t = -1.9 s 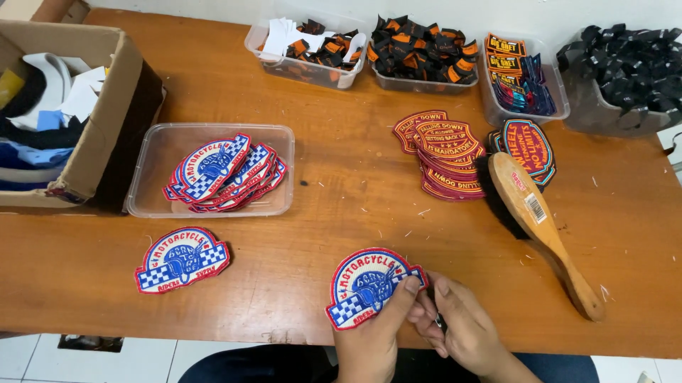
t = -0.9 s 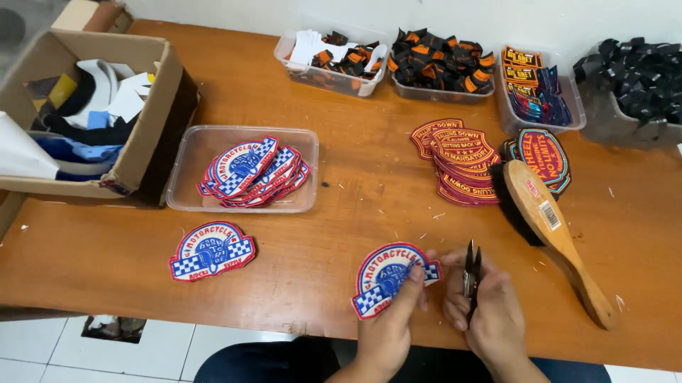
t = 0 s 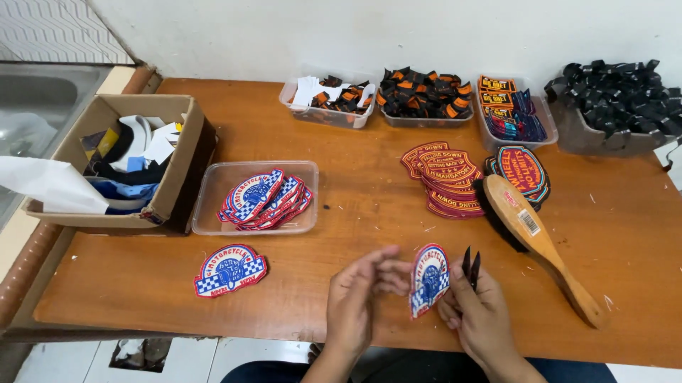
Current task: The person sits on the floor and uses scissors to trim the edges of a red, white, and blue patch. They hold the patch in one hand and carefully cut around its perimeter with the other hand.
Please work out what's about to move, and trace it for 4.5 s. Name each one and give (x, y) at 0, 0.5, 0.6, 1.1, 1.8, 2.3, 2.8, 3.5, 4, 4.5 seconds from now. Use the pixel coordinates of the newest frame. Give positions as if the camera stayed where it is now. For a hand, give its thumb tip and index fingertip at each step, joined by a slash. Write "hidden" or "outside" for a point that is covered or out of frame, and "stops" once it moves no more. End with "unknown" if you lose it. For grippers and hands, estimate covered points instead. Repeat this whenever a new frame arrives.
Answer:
red, white and blue motorcycle patch: (428, 280) (406, 279) (405, 278) (400, 292) (394, 276) (397, 281) (399, 277) (403, 281) stops
small black thread snips: (470, 272) (464, 275) (460, 274) (462, 278) (445, 303) (438, 309) (457, 283) (433, 267) stops
left hand: (367, 264)/(398, 251) (406, 277)/(417, 266) (398, 271)/(415, 262) (388, 269)/(425, 266) (382, 261)/(407, 250) (396, 271)/(410, 247) (404, 274)/(406, 248) (413, 277)/(422, 264) stops
right hand: (453, 269)/(450, 282) (445, 271)/(444, 281) (446, 272)/(437, 276) (436, 275)/(446, 289) (408, 298)/(411, 280) (413, 299)/(413, 300) (444, 286)/(441, 269) (434, 270)/(432, 248) (434, 271)/(433, 249) (440, 274)/(428, 258)

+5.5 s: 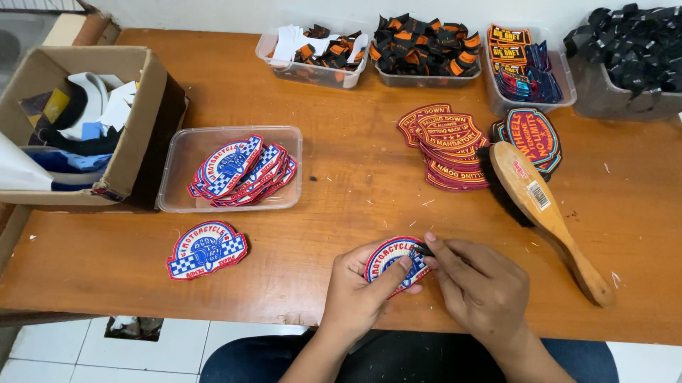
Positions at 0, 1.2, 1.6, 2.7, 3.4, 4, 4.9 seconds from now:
red, white and blue motorcycle patch: (399, 264) (400, 266) (401, 265) (414, 271) (413, 272) (411, 268) (404, 262)
small black thread snips: (425, 251) (431, 255) (430, 254) (483, 263) (451, 289) (472, 267) (450, 258)
left hand: (409, 261)/(417, 246) (412, 261)/(420, 249) (411, 262)/(420, 249) (423, 270)/(431, 265) (418, 271)/(429, 273) (415, 264)/(428, 258) (407, 259)/(415, 243)
right hand: (433, 254)/(429, 238) (433, 259)/(434, 240) (432, 258)/(433, 239) (464, 249)/(464, 269) (433, 266)/(428, 260) (480, 286)/(453, 234) (428, 264)/(430, 246)

